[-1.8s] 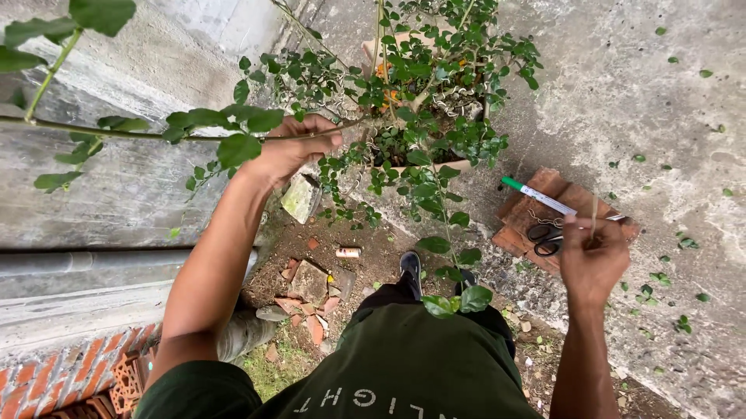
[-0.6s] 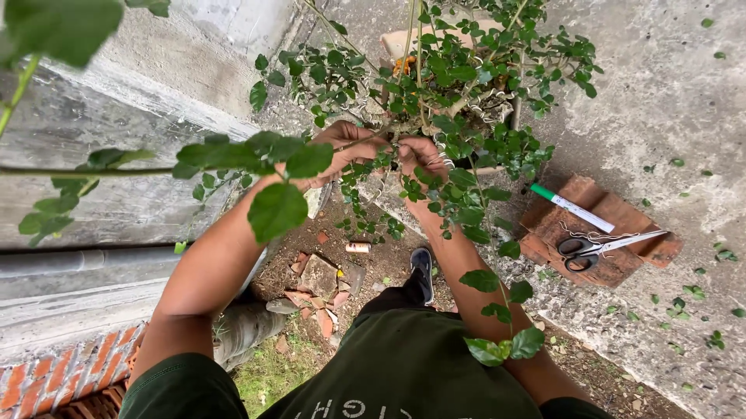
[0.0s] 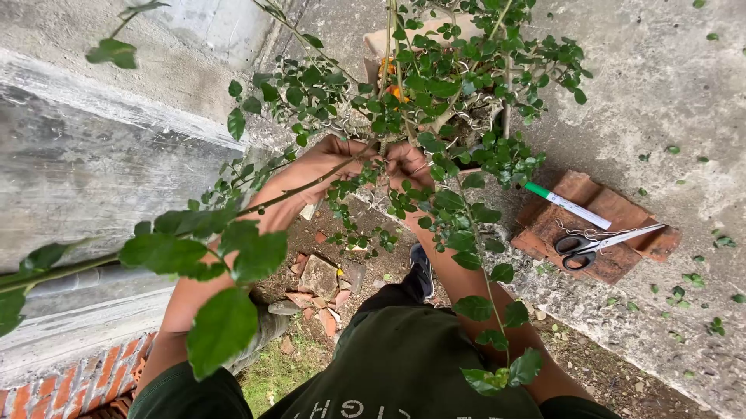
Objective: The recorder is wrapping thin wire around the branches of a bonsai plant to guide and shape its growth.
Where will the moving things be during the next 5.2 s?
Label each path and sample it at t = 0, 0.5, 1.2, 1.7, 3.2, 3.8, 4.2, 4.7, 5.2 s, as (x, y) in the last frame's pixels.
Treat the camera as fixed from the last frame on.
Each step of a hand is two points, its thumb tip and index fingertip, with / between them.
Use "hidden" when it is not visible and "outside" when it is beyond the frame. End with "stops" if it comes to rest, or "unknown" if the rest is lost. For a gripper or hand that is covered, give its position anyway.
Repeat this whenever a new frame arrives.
left hand: (368, 168)/(376, 160) (366, 158)/(368, 165) (360, 152)/(372, 153) (352, 152)/(374, 143) (372, 153)/(371, 161) (377, 153)/(386, 158) (383, 153)/(388, 160) (370, 159)/(385, 159) (380, 153)/(390, 164)
right hand: (388, 166)/(390, 160) (387, 166)/(389, 158) (390, 161)/(388, 157) (397, 161)/(390, 155) (404, 142)/(401, 155) (404, 151)/(398, 159) (407, 160)/(405, 164) (399, 172)/(398, 156) (399, 168)/(403, 154)

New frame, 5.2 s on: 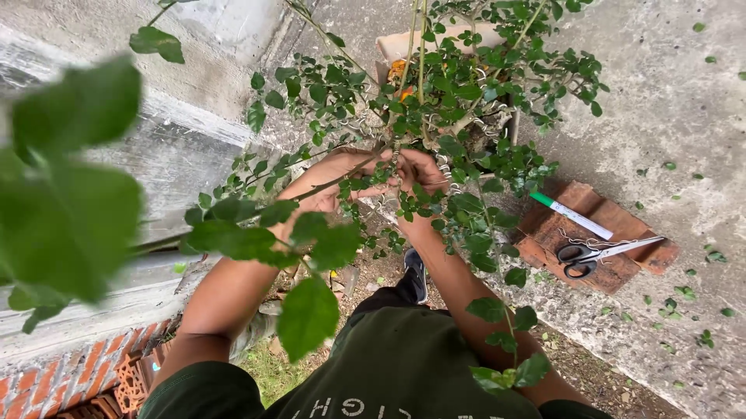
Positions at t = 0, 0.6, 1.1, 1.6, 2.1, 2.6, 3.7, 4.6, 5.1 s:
left hand: (383, 152)/(392, 163) (376, 153)/(391, 163) (377, 152)/(390, 164) (387, 151)/(392, 153) (389, 152)/(394, 151) (371, 149)/(386, 145) (333, 170)/(368, 143) (360, 144)/(371, 143) (359, 145)/(360, 147)
right hand: (400, 168)/(404, 154) (397, 162)/(400, 150) (401, 155)/(404, 149) (412, 154)/(409, 154) (403, 157)/(406, 165) (414, 161)/(409, 162) (400, 168)/(395, 172) (409, 167)/(409, 161) (407, 160)/(405, 157)

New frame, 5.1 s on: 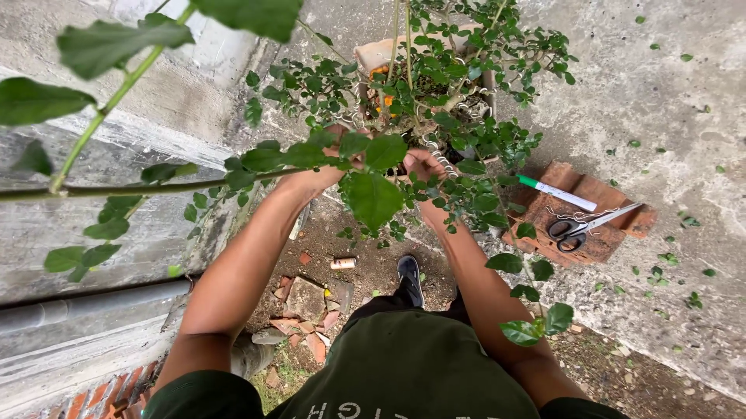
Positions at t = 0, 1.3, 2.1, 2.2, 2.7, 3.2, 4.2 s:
thin silver wire piece: (402, 168) (386, 153) (387, 152) (387, 151) (387, 154) (397, 153) (401, 153)
left hand: (366, 145)/(367, 148) (371, 142)/(376, 142) (377, 139)/(381, 145) (376, 140)/(382, 147) (373, 152)/(381, 148) (382, 153)/(385, 153) (379, 143)/(378, 148)
right hand: (410, 157)/(406, 156) (392, 160)/(392, 157) (394, 161)/(393, 153) (394, 159)/(395, 154) (399, 162)/(399, 155) (410, 155)/(406, 157) (429, 155)/(423, 172)

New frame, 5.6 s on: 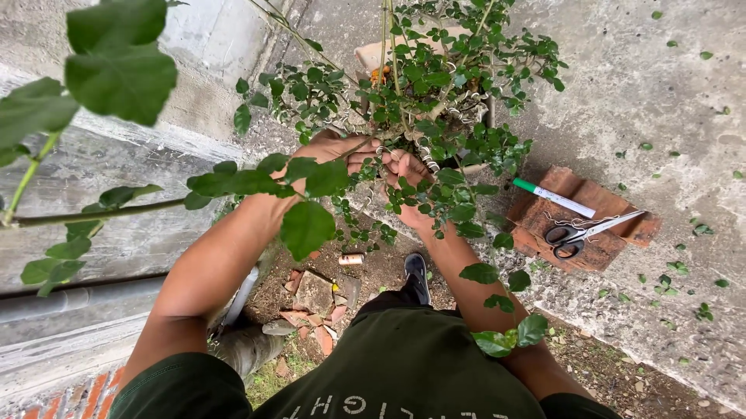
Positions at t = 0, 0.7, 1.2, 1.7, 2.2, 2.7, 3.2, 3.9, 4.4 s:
thin silver wire piece: (381, 152) (382, 158) (389, 159) (398, 161) (413, 153) (423, 147) (409, 147) (432, 179) (423, 182)
left hand: (361, 139)/(372, 142) (373, 142)/(377, 151) (365, 136)/(371, 134) (389, 130)/(401, 137) (414, 128)/(423, 138) (426, 140)/(441, 140) (423, 141)/(436, 143) (429, 143)/(442, 147) (431, 140)/(446, 141)
right hand: (409, 159)/(396, 161) (396, 170)/(403, 162) (428, 176)/(424, 178) (426, 299)/(428, 308) (406, 169)/(402, 151) (425, 161)/(422, 150) (401, 162)/(395, 147) (427, 182)/(431, 168) (394, 177)/(406, 182)

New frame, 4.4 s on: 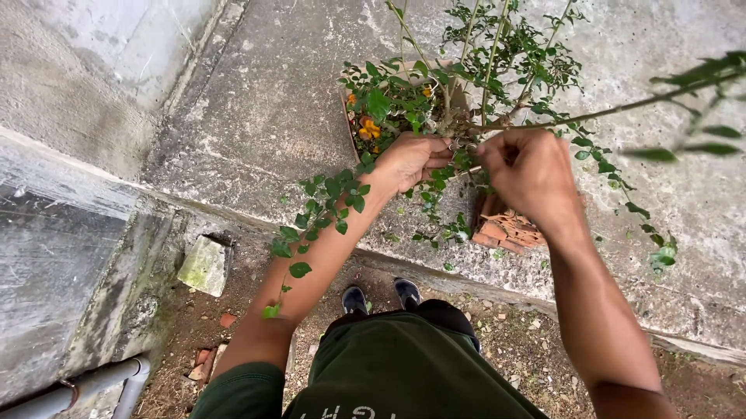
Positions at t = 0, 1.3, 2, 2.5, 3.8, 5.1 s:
thin silver wire piece: (467, 166) (461, 167) (470, 179) (469, 161) (463, 148) (449, 163)
left hand: (447, 142)/(455, 144) (452, 140)/(455, 143) (442, 144)/(455, 149) (448, 144)/(460, 147) (439, 149)/(448, 148) (420, 145)/(427, 146)
right hand: (488, 148)/(486, 154) (471, 226)/(462, 220) (502, 221)/(489, 211) (524, 203)/(510, 198) (517, 146)/(494, 133) (499, 192)/(475, 175)

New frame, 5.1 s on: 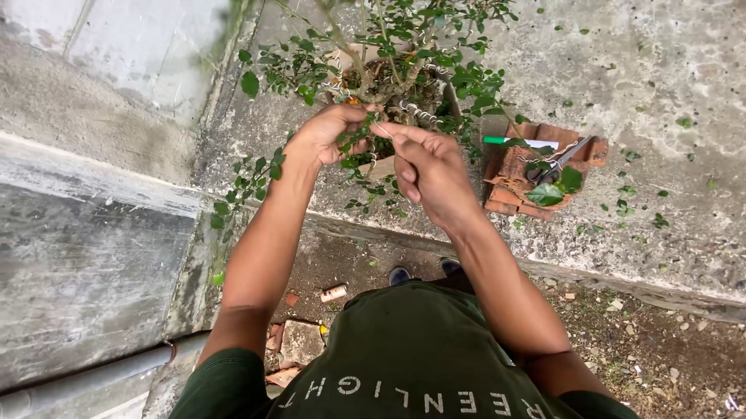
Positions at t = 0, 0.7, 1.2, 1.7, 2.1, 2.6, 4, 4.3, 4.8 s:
thin silver wire piece: (377, 120) (369, 123) (368, 145) (363, 150) (356, 143) (369, 156) (415, 136) (408, 124) (375, 116)
left hand: (366, 110)/(378, 109) (370, 112)/(376, 113) (372, 112)/(381, 116) (361, 120)/(373, 114) (359, 121)/(370, 112) (366, 119)/(375, 115) (375, 109)/(389, 112) (375, 110)/(390, 110) (383, 119)/(392, 114)
right hand: (397, 137)/(375, 125) (367, 146)/(355, 127) (374, 186)/(365, 164) (380, 192)/(366, 172) (356, 186)/(348, 160) (392, 194)/(374, 178) (440, 160)/(426, 144) (443, 140)/(429, 122) (392, 138)/(374, 119)

